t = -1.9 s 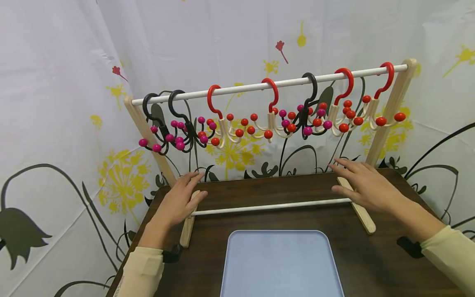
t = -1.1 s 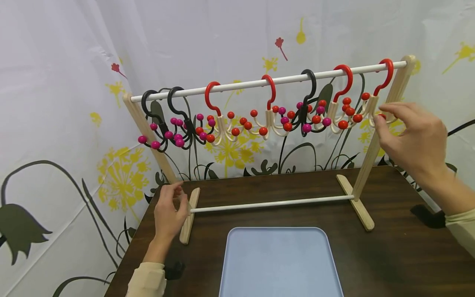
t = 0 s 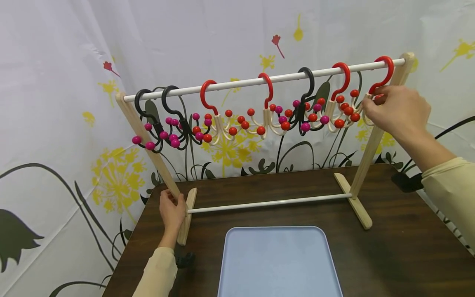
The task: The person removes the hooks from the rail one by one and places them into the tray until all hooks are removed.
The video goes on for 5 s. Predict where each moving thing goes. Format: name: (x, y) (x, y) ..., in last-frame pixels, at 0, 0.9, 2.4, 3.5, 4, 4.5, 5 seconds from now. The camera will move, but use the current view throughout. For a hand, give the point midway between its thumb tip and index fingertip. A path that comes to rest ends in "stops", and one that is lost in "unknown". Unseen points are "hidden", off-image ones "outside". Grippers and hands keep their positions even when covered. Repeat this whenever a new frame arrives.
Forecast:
red and cream multi-prong hook: (369, 99) (365, 91) (332, 222) (311, 239) stops
right hand: (359, 98) (356, 90) (320, 218) (299, 232) (299, 234) (316, 223) (340, 137)

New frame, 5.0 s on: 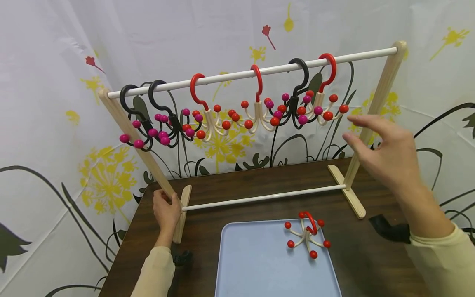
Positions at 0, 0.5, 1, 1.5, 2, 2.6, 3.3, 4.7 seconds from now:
red and cream multi-prong hook: (318, 99) (318, 99) (317, 99) (322, 94) (341, 85) (358, 137) (330, 262) (317, 260)
right hand: (334, 130) (312, 95) (306, 101) (312, 94) (332, 87) (348, 139) (319, 260) (304, 254)

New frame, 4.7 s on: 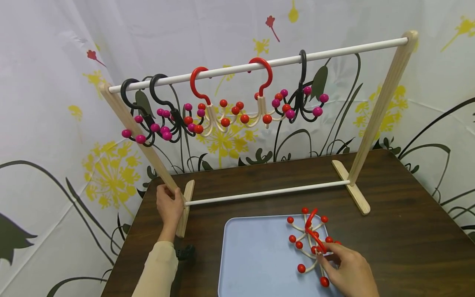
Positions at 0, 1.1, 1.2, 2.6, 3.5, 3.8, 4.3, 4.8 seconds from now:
black multi-prong hook with pink balls: (299, 97) (299, 97) (299, 97) (299, 96) (316, 83) (330, 93) (337, 157) (325, 241)
right hand: (308, 251) (336, 212) (335, 199) (290, 100) (302, 88) (316, 96) (325, 159) (311, 242)

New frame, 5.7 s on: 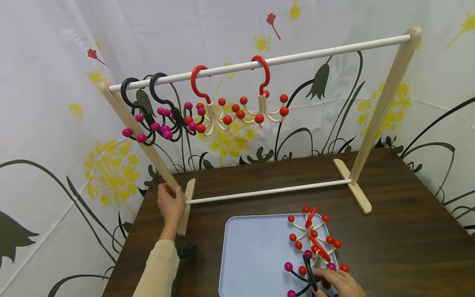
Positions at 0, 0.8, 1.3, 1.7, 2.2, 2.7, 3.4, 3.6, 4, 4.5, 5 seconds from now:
red and cream multi-prong hook: (262, 101) (262, 101) (262, 101) (262, 101) (262, 101) (262, 101) (261, 101) (261, 100) (263, 99) (269, 87) (269, 154)
right hand: (298, 279) (299, 279) (299, 278) (303, 280) (319, 242) (284, 123) (251, 100) (249, 99) (251, 99) (257, 88) (257, 154)

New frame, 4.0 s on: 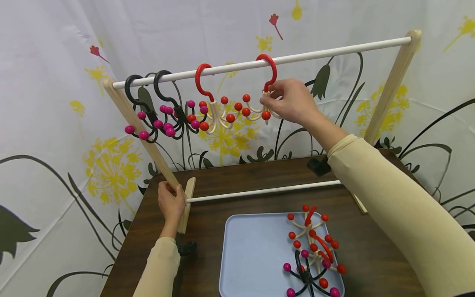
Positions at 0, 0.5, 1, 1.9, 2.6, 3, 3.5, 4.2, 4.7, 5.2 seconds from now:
red and cream multi-prong hook: (266, 98) (272, 87) (271, 152) (274, 223) (281, 226) stops
right hand: (253, 98) (260, 87) (260, 152) (262, 221) (272, 225) (280, 227) (282, 216) (245, 134) (213, 109) (213, 107)

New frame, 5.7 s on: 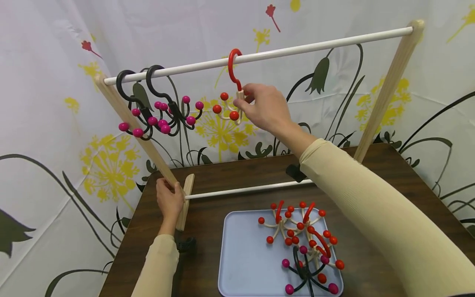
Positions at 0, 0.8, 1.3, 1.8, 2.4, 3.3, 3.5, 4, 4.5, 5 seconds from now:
red and cream multi-prong hook: (240, 97) (287, 157) (276, 271) (257, 285) (266, 271) (271, 268) stops
right hand: (227, 101) (272, 162) (261, 270) (244, 288) (253, 271) (258, 268) stops

